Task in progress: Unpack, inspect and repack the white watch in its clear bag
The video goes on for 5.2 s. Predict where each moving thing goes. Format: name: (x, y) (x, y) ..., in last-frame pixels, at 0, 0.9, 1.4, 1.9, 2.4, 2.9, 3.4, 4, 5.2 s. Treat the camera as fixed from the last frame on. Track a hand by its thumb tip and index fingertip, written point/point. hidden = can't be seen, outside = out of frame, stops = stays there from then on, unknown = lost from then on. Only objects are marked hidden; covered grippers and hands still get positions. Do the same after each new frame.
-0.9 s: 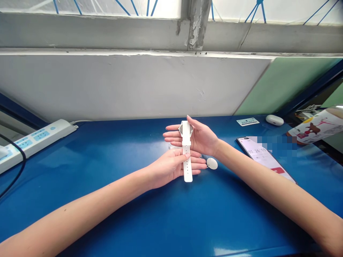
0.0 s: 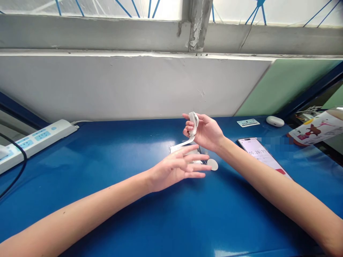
white wristwatch: (193, 127) (188, 140) (188, 140) (182, 136) (196, 152) (209, 146) (207, 148) (203, 152) hidden
left hand: (193, 167)/(203, 146) (202, 152)/(203, 159) (198, 149)/(201, 156) (184, 144)/(188, 139) (189, 157)/(197, 149) (185, 163)/(185, 143) (185, 161)/(185, 145) stops
right hand: (194, 115)/(186, 114) (187, 117)/(173, 125) (189, 115)/(173, 127) (192, 133)/(185, 128) (202, 151)/(202, 149) (213, 146)/(213, 146) (212, 148)/(211, 150) (206, 158)/(201, 155) (210, 163)/(194, 158)

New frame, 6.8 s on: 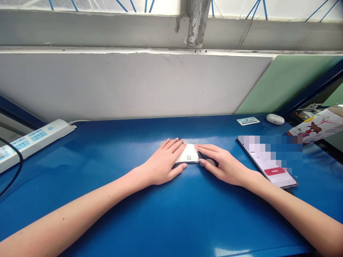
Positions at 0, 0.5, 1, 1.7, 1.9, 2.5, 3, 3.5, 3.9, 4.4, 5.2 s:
white wristwatch: hidden hidden hidden hidden hidden hidden hidden (195, 146) (195, 147) (192, 149) (190, 153)
clear plastic bag with white label and round tag: (188, 153) (188, 153) (188, 153) (188, 154) (188, 154) (186, 155) (189, 152) (192, 148) (194, 152) (191, 155) (190, 156)
left hand: (186, 166)/(187, 145) (186, 166)/(187, 146) (186, 163)/(188, 146) (185, 162)/(188, 146) (186, 162)/(188, 146) (186, 162)/(187, 146) (185, 161)/(189, 146) (183, 157)/(192, 150) (184, 167)/(181, 133) (185, 171)/(186, 137) (185, 175)/(185, 143)
right hand: (202, 161)/(194, 148) (202, 163)/(194, 149) (199, 166)/(192, 149) (195, 165)/(189, 151) (195, 164)/(187, 151) (191, 160)/(187, 153) (202, 148)/(192, 142) (205, 145)/(203, 144) (204, 137)/(201, 140) (199, 142)/(195, 137) (199, 173)/(193, 139)

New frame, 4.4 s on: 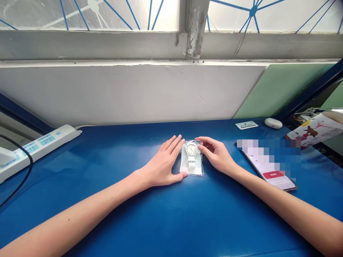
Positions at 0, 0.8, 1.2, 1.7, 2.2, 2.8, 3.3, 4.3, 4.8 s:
right hand: (198, 146)/(194, 141) (199, 176)/(193, 143) (200, 176)/(194, 144) (201, 176)/(195, 143) (201, 176)/(194, 142) (200, 175)/(194, 142) (200, 175)/(196, 140) (201, 157)/(197, 149) (202, 160)/(196, 142)

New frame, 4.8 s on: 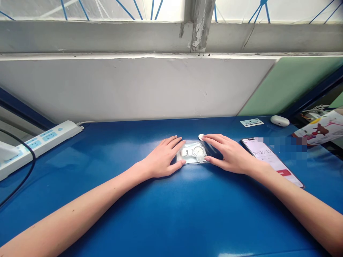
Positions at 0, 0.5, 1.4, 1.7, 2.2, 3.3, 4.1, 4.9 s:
left hand: (185, 163)/(187, 142) (187, 165)/(183, 142) (187, 165)/(183, 142) (187, 165)/(182, 142) (187, 164)/(180, 141) (184, 155)/(182, 145) (183, 161)/(187, 137) (188, 164)/(184, 143)
right hand: (206, 157)/(200, 139) (208, 163)/(202, 139) (208, 162)/(202, 138) (209, 162)/(202, 138) (211, 161)/(203, 137) (212, 155)/(202, 148) (211, 146)/(203, 139) (208, 165)/(202, 142)

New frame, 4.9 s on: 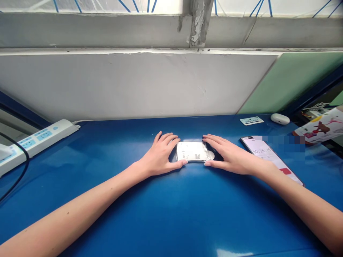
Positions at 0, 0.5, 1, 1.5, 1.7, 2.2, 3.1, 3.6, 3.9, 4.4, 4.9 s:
left hand: (186, 163)/(183, 142) (186, 164)/(185, 143) (185, 164)/(185, 147) (181, 163)/(182, 144) (181, 163)/(181, 145) (179, 160)/(185, 140) (185, 160)/(185, 142) (184, 162)/(185, 142) stops
right hand: (207, 164)/(201, 140) (200, 158)/(196, 144) (207, 151)/(196, 143) (211, 149)/(202, 147) (209, 150)/(203, 151) (207, 153)/(200, 146) (203, 157)/(197, 150) (203, 156)/(200, 151) (207, 154)/(202, 149) (211, 153)/(208, 150) (206, 158)/(203, 148)

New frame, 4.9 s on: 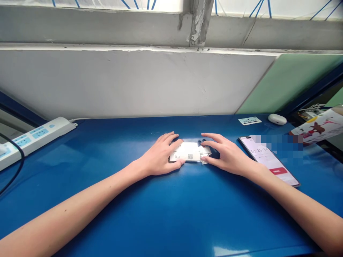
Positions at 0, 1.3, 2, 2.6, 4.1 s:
white wristwatch: (205, 151) (204, 146) (206, 138) (205, 137) (192, 142)
clear plastic bag with white label and round tag: (186, 152) (186, 150) (186, 152) (177, 147) (177, 147)
left hand: (183, 162)/(184, 142) (182, 159)/(183, 142) (182, 148)/(177, 120) (197, 154)/(204, 160) (200, 150)/(209, 160)
right hand: (204, 157)/(202, 148) (209, 151)/(204, 143) (214, 142)/(213, 122) (199, 129)/(198, 128) (188, 118)/(174, 125)

